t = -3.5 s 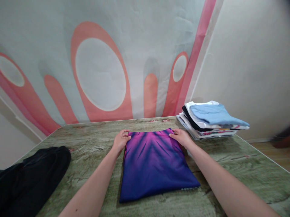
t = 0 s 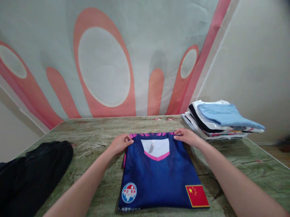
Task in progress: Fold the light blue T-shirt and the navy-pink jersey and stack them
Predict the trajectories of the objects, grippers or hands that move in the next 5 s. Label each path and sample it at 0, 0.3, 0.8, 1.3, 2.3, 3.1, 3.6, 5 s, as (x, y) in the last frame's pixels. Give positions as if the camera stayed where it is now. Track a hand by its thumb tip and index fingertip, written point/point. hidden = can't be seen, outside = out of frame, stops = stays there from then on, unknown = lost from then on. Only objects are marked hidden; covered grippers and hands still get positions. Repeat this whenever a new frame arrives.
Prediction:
left hand: (133, 141)/(131, 142) (132, 145)/(132, 142) (132, 144)/(132, 138) (129, 154)/(126, 153) (128, 163)/(122, 170) (129, 165)/(125, 170) (129, 162)/(124, 167) (133, 154)/(126, 159)
right hand: (175, 137)/(175, 135) (175, 142)/(173, 140) (175, 141)/(174, 139) (183, 148)/(182, 148) (188, 158)/(190, 162) (189, 156)/(188, 157) (191, 153)/(189, 157) (184, 147)/(183, 149)

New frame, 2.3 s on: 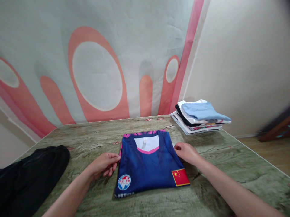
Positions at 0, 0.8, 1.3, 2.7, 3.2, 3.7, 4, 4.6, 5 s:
left hand: (122, 157)/(117, 165) (123, 159)/(120, 165) (123, 157)/(119, 163) (126, 149)/(120, 155) (126, 141)/(123, 144) (126, 140)/(123, 143) (125, 141)/(123, 142) stops
right hand: (174, 150)/(176, 153) (174, 148)/(174, 149) (176, 145)/(175, 149) (170, 140)/(171, 143) (166, 133)/(164, 133) (166, 133)/(167, 136) (169, 139)/(172, 144) (174, 148)/(178, 150) (176, 150)/(178, 150)

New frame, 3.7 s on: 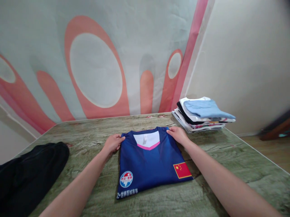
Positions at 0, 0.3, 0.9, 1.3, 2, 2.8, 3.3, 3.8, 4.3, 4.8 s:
left hand: (126, 137)/(123, 140) (125, 138)/(122, 139) (124, 137)/(122, 140) (124, 136)/(123, 139) (130, 133)/(128, 135) (128, 130)/(128, 131) (133, 136)/(134, 136) (129, 134)/(128, 133) (130, 134)/(130, 133) (130, 134)/(128, 134)
right hand: (167, 131)/(167, 133) (170, 137)/(173, 142) (175, 146)/(179, 148) (177, 148)/(179, 148) (166, 130)/(165, 129) (166, 130)/(162, 129) (164, 131)/(160, 131) (165, 131)/(162, 128) (164, 130)/(162, 127) (164, 130)/(162, 130)

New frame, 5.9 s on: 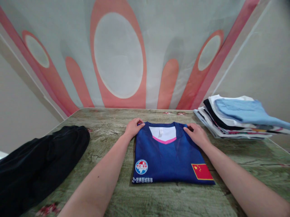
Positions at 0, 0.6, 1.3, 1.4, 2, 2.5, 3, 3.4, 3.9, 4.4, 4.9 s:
left hand: (144, 125)/(143, 124) (143, 124)/(142, 125) (143, 124)/(142, 124) (143, 124)/(142, 124) (142, 123)/(141, 124) (141, 123)/(142, 124) (151, 128)/(151, 128) (148, 127)/(149, 124) (144, 125)/(145, 123) (157, 137)/(162, 134) (149, 126)/(152, 123)
right hand: (185, 128)/(186, 129) (186, 128)/(187, 128) (186, 129)/(186, 128) (186, 129)/(187, 128) (187, 128)/(185, 125) (176, 136)/(171, 129) (179, 133)/(174, 128) (184, 130)/(179, 126) (184, 130)/(179, 125) (182, 131)/(176, 129) (184, 131)/(178, 125)

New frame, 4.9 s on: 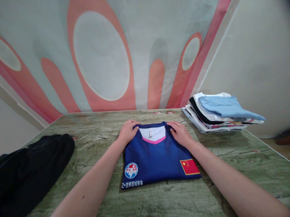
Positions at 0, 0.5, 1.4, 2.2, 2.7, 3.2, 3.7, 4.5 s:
navy-pink jersey: (157, 154) (155, 155) (158, 152) (168, 122) (170, 121) (174, 120) (175, 120) (176, 124)
left hand: (138, 128)/(141, 125) (131, 129)/(130, 128) (135, 126)/(135, 124) (151, 109)/(150, 106) (148, 114)/(146, 109) (158, 113)/(157, 107) (174, 132)/(171, 123) unknown
right hand: (172, 130)/(167, 124) (173, 128)/(169, 120) (175, 124)/(174, 121) (181, 107)/(179, 103) (186, 135)/(180, 128) (188, 133)/(181, 127) (183, 135)/(180, 127) (184, 135)/(180, 128)

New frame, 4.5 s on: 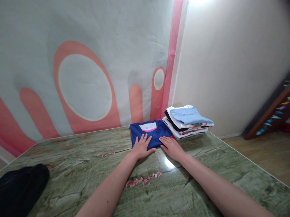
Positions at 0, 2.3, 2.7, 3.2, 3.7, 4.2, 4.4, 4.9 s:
black T-shirt: (22, 190) (76, 166) (115, 173) (115, 177) (145, 184) (147, 184) (143, 182) (145, 184)
right hand: (162, 145)/(159, 139) (162, 149)/(163, 150) (162, 147)/(163, 149) (139, 173)/(129, 170) (171, 153)/(168, 154) (163, 158)/(161, 157) (168, 149)/(167, 148) (168, 151)/(165, 149)

